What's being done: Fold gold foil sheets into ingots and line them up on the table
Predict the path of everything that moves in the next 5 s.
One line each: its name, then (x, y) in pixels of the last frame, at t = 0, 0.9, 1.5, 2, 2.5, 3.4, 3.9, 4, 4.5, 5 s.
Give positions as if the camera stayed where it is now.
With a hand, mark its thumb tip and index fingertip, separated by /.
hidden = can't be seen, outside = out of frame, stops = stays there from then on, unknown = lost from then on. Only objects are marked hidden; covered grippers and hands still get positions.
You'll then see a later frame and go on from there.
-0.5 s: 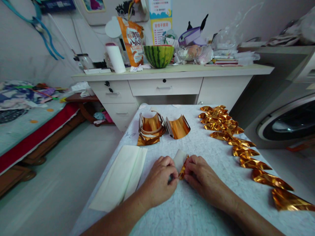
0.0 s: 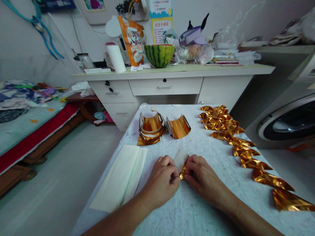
left hand: (175, 178)/(178, 180) (173, 179)/(177, 179) (178, 180)/(177, 179) (174, 178)/(178, 178) (174, 178)/(178, 178) (174, 178)/(178, 164) (178, 177)/(178, 158) (178, 177)/(178, 157) (178, 178)/(179, 157) (179, 172)/(177, 148)
right hand: (188, 175)/(187, 179) (187, 173)/(187, 177) (187, 173)/(186, 178) (188, 173)/(185, 175) (185, 174)/(183, 172) (198, 158)/(193, 152) (191, 163)/(187, 158) (192, 160)/(187, 158) (188, 160)/(187, 158) (189, 160)/(187, 161)

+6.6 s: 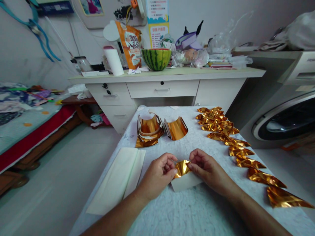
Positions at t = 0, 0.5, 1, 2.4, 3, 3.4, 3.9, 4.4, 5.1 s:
gold foil sheet with white backing: (183, 174) (179, 163) (179, 163) (176, 165) (176, 165) (176, 166) (176, 165) (177, 165) (179, 167)
left hand: (176, 170)/(178, 162) (171, 160)/(174, 158) (175, 165)/(174, 159) (168, 175)/(174, 176) (171, 176)/(174, 176) (170, 169)/(174, 175) (173, 175)/(174, 175) stops
right hand: (187, 164)/(190, 164) (198, 162)/(191, 148) (191, 172)/(182, 169) (180, 174)/(178, 177) (180, 173)/(179, 176) (180, 173)/(179, 176) (180, 173)/(180, 175) (179, 175)/(178, 173) (189, 165)/(185, 156)

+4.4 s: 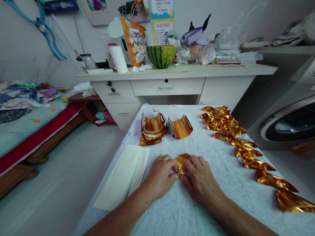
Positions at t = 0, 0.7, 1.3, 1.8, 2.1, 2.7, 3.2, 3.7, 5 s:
gold foil sheet with white backing: (181, 164) (183, 167) (183, 167) (184, 168) (186, 168) (182, 168) (184, 165) stops
left hand: (177, 175)/(178, 174) (175, 175)/(178, 176) (173, 176)/(179, 174) (174, 175)/(179, 174) (176, 175)/(178, 174) (172, 161)/(180, 160) (173, 163)/(181, 159) (176, 172)/(185, 170) (184, 179)/(187, 181)
right hand: (183, 174)/(182, 172) (194, 165)/(190, 156) (189, 157)/(185, 159) (192, 162)/(187, 159) (193, 161)/(192, 165) (193, 167)/(188, 170) (193, 167)/(188, 170) (195, 174)/(188, 176) (191, 176)/(189, 180)

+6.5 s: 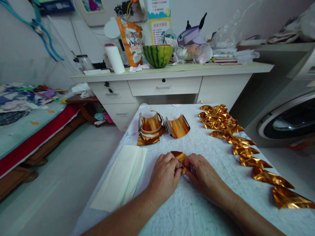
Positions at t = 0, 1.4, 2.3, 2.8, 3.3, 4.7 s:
left hand: (178, 168)/(179, 171) (174, 171)/(181, 171) (166, 157)/(169, 157) (170, 159)/(171, 156) (171, 161)/(177, 161) (171, 167)/(175, 166)
right hand: (190, 171)/(186, 169) (184, 169)/(181, 164) (188, 172)/(186, 173) (190, 170)/(190, 174) (193, 171)/(191, 176) (192, 170)/(188, 174)

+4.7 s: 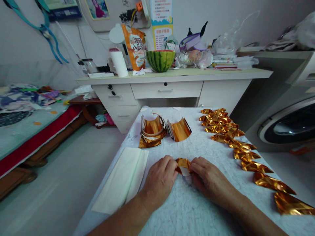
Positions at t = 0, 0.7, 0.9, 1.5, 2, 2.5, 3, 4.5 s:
left hand: (172, 171)/(177, 170) (179, 174)/(179, 178) (177, 173)/(179, 176) (175, 171)/(178, 175) (177, 170)/(174, 173) (177, 169)/(173, 171) (175, 168)/(173, 170) (172, 170)/(177, 171)
right hand: (194, 174)/(190, 178) (196, 174)/(188, 176) (195, 172)/(189, 175) (193, 171)/(192, 176) (192, 167)/(194, 174) (192, 165)/(196, 172) (192, 166)/(197, 172) (194, 167)/(193, 156)

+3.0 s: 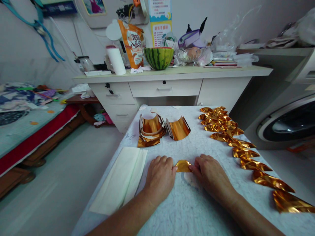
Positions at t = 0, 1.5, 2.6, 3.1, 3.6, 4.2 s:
left hand: (174, 167)/(172, 169) (171, 169)/(176, 170) (172, 170)/(174, 167) (179, 169)/(178, 174) (180, 170)/(175, 178) (178, 168)/(172, 177)
right hand: (191, 165)/(197, 170) (193, 166)/(192, 155) (194, 170)/(194, 169) (186, 171)/(190, 172) (185, 170)/(188, 175) (195, 164)/(198, 169)

